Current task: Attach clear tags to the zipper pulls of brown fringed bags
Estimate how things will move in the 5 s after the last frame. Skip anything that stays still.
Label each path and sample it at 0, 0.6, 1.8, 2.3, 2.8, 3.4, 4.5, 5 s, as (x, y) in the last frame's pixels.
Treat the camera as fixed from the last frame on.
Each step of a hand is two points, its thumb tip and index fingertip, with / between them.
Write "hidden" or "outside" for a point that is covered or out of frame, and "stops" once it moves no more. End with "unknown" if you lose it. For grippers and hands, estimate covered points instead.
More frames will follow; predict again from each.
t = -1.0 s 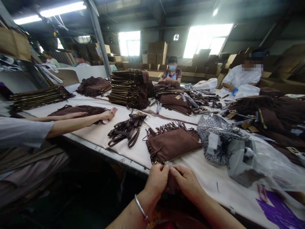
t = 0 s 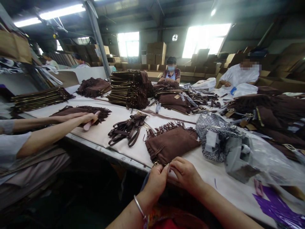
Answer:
brown fringed bag: (172, 144) (172, 143) (175, 145) (176, 146) (176, 146) (176, 148) (178, 151) (180, 150)
translucent plastic tag: (168, 168) (168, 168) hidden hidden (157, 155) (157, 161) (158, 168) (161, 169)
right hand: (172, 166)/(169, 170) (175, 160)/(171, 161) (196, 167)/(190, 157) (256, 157)/(250, 159) (251, 170)/(251, 176) (170, 167)/(173, 175) (166, 168)/(161, 170) (164, 170)/(162, 176)

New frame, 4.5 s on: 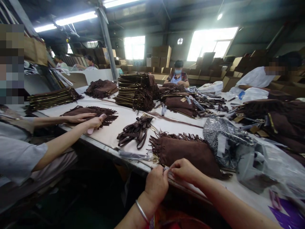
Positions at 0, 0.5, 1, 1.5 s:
translucent plastic tag: (166, 171) (170, 173) (171, 173) (186, 186)
left hand: (166, 170)/(166, 175) (168, 171)/(170, 176) (172, 172)/(174, 181) (171, 173)/(174, 179)
right hand: (174, 172)/(170, 173) (173, 174)/(171, 180) (175, 169)/(175, 178) (174, 171)/(175, 179)

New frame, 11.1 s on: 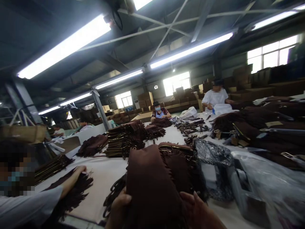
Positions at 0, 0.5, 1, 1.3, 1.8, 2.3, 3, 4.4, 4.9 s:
brown fringed bag: (152, 188) (186, 193) (165, 171) (165, 171) (164, 179) (173, 179) (171, 187) hidden (179, 175)
brown fringed bag: hidden hidden hidden hidden hidden hidden (155, 150) (174, 145) (176, 143)
right hand: (191, 190)/(177, 195) (190, 194)/(187, 187) (218, 163)/(218, 158) (192, 193)/(189, 187) (190, 199)/(194, 207) (199, 198)/(201, 195) (174, 196)/(172, 190) unknown

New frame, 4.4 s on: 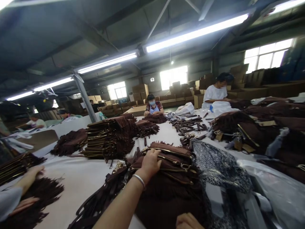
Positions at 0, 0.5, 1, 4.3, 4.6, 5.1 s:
brown fringed bag: hidden (175, 195) (163, 203) (165, 207) (179, 226) outside
brown fringed bag: (169, 151) (172, 148) (168, 154) (142, 144) (133, 169) (155, 189)
left hand: (160, 161)/(162, 152) (176, 153)/(178, 152) (162, 162)/(166, 160) (100, 158)/(105, 151) (112, 175)/(112, 176) (143, 192)/(147, 194)

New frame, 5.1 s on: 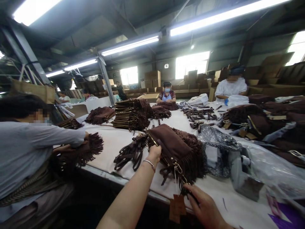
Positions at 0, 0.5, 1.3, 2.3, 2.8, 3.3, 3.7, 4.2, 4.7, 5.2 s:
translucent plastic tag: hidden hidden hidden hidden hidden (211, 151) (211, 152) (199, 166) (182, 188) (191, 187)
left hand: (164, 142)/(166, 144) (169, 166)/(170, 167) (170, 166)/(180, 174) (180, 156)/(179, 161) unknown
right hand: (190, 196)/(184, 186) (191, 185)/(187, 176) (183, 172)/(183, 176) (205, 171)/(200, 169) (303, 202)/outside (299, 205)/(300, 203) (211, 164)/(211, 163) (207, 184)/(212, 195) (185, 167)/(182, 170) (186, 173)/(189, 179)

